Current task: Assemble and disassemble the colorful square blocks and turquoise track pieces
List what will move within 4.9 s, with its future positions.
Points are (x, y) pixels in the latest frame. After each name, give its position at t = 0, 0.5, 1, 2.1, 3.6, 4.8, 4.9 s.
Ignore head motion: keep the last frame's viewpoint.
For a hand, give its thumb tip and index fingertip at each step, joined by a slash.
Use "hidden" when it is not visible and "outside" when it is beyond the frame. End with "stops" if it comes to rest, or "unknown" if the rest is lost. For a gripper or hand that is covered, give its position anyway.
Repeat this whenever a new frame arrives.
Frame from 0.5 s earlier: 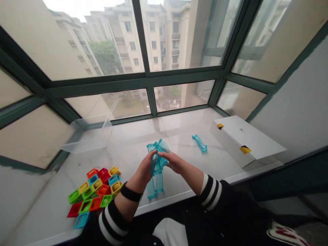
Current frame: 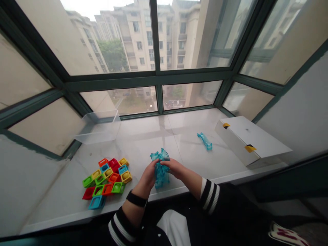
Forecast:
turquoise track piece: (155, 163) (155, 166) (151, 163) (151, 165) (143, 162) stops
straight turquoise track piece: (166, 177) (166, 177) (166, 177) (166, 177) (168, 161) (166, 157) (166, 157)
left hand: (159, 159)/(162, 159) (159, 161)/(159, 162) (154, 158)/(155, 161) (153, 160)/(154, 162) (146, 159)/(149, 161) (151, 162)/(147, 165) (151, 162)/(146, 166)
right hand: (159, 163)/(159, 160) (165, 165)/(167, 161) (167, 163)/(170, 161) (166, 164)/(167, 153) (163, 164)/(160, 163) (170, 165)/(167, 163) (171, 166)/(169, 165)

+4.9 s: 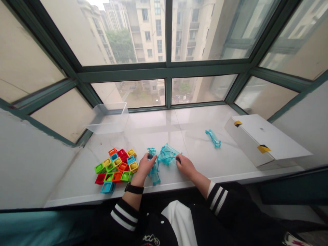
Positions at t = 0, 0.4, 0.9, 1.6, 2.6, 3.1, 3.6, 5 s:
turquoise track piece: (152, 155) (151, 154) (151, 154) (152, 153) (152, 150) (164, 146) (155, 156) hidden
wavy turquoise track piece: (213, 138) (213, 138) (213, 138) (213, 138) (213, 138) (213, 138) (213, 138) (202, 139)
left hand: (158, 155)/(153, 158) (155, 153)/(153, 158) (153, 151)/(154, 157) (157, 155)/(155, 154) (157, 152)/(155, 152) (166, 147)/(164, 147) (158, 158)/(157, 154) (167, 162)/(164, 154)
right hand: (177, 161)/(175, 159) (171, 158)/(171, 149) (164, 154)/(166, 150) (164, 154)/(164, 152) (174, 148)/(173, 149) (178, 152)/(177, 153) (171, 151)/(170, 148) (203, 145)/(205, 142)

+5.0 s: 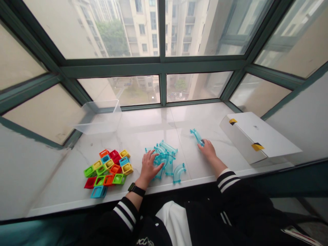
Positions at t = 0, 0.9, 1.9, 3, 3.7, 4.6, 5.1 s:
stack of curved turquoise track pieces: (165, 154) (165, 154) (165, 154) (165, 154) (165, 154) (157, 159) (157, 157)
wavy turquoise track piece: (197, 137) (153, 148) (168, 148) (164, 146) stops
curved turquoise track piece: (178, 172) (178, 172) (178, 172) (178, 172) (175, 172) (169, 167) (170, 166)
left hand: (162, 162)/(159, 155) (158, 153)/(158, 148) (153, 163)/(154, 158) (158, 173)/(155, 159) (156, 171)/(153, 159) (149, 166)/(152, 157) (154, 165)/(153, 156)
right hand: (199, 144)/(200, 141) (159, 159)/(159, 151) (172, 152)/(168, 147) (164, 148)/(163, 144) (180, 167)/(181, 156) (170, 154)/(173, 143) (165, 151)/(166, 144)

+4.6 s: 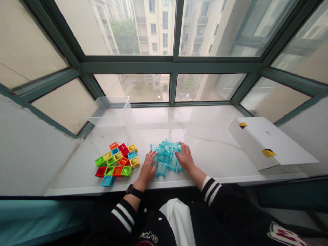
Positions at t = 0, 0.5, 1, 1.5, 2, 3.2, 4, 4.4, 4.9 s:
stack of curved turquoise track pieces: (166, 155) (165, 154) (164, 154) (163, 154) (156, 154) (160, 154) stops
wavy turquoise track piece: (173, 146) (172, 145) (171, 145) (170, 145) (165, 146) (168, 146) stops
curved turquoise track piece: (177, 163) (177, 164) (177, 164) (175, 165) (168, 166) (172, 166) stops
left hand: (155, 161)/(158, 153) (160, 161)/(159, 152) (158, 161)/(156, 153) (158, 161)/(155, 154) (150, 161)/(149, 154) (149, 161)/(149, 155) (153, 152)/(153, 155) (149, 150)/(151, 147) (150, 168)/(148, 158)
right hand: (176, 152)/(179, 142) (172, 149)/(173, 143) (172, 150)/(172, 144) (170, 153)/(171, 146) (163, 154)/(164, 147) (191, 160)/(190, 154) (190, 159)/(189, 155) (190, 160)/(189, 155) (189, 162)/(187, 158)

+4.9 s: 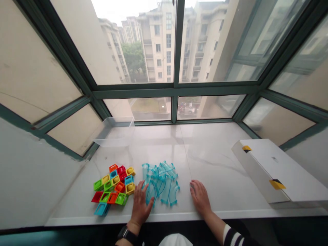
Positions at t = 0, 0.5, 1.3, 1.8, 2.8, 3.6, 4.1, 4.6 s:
wavy turquoise track piece: (169, 170) (169, 170) (169, 170) (169, 170) (169, 170) (170, 172) (172, 172) (179, 169)
left hand: (151, 196)/(149, 184) (150, 193)/(148, 181) (154, 195)/(151, 185) (156, 195)/(151, 184) (156, 195)/(153, 184) (157, 195)/(154, 185) (160, 192)/(161, 187) (161, 190)/(162, 183)
right hand: (192, 188)/(190, 184) (192, 191)/(188, 185) (192, 190)/(189, 185) (183, 179)/(181, 171) (175, 173)/(171, 165) (174, 181)/(171, 172) (175, 178)/(175, 171) (180, 176)/(180, 169)

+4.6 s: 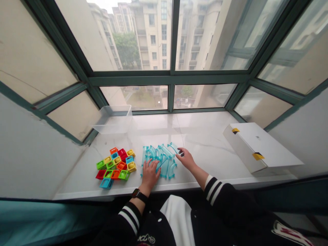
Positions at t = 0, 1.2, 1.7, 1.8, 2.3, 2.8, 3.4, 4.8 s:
wavy turquoise track piece: (175, 150) (171, 167) (168, 159) (169, 159) (172, 161) (214, 146) stops
left hand: (159, 168)/(160, 162) (162, 159)/(161, 154) (158, 158)/(158, 157) (158, 158)/(159, 158) (161, 160)/(158, 154) (147, 161)/(146, 158) (149, 163)/(147, 161) (150, 167)/(148, 163)
right hand: (176, 156)/(176, 150) (173, 165)/(168, 166) (177, 164)/(174, 159) (177, 165)/(176, 156) (183, 168)/(182, 159) (213, 154)/(218, 152) (213, 152)/(218, 151) (200, 157)/(200, 156)

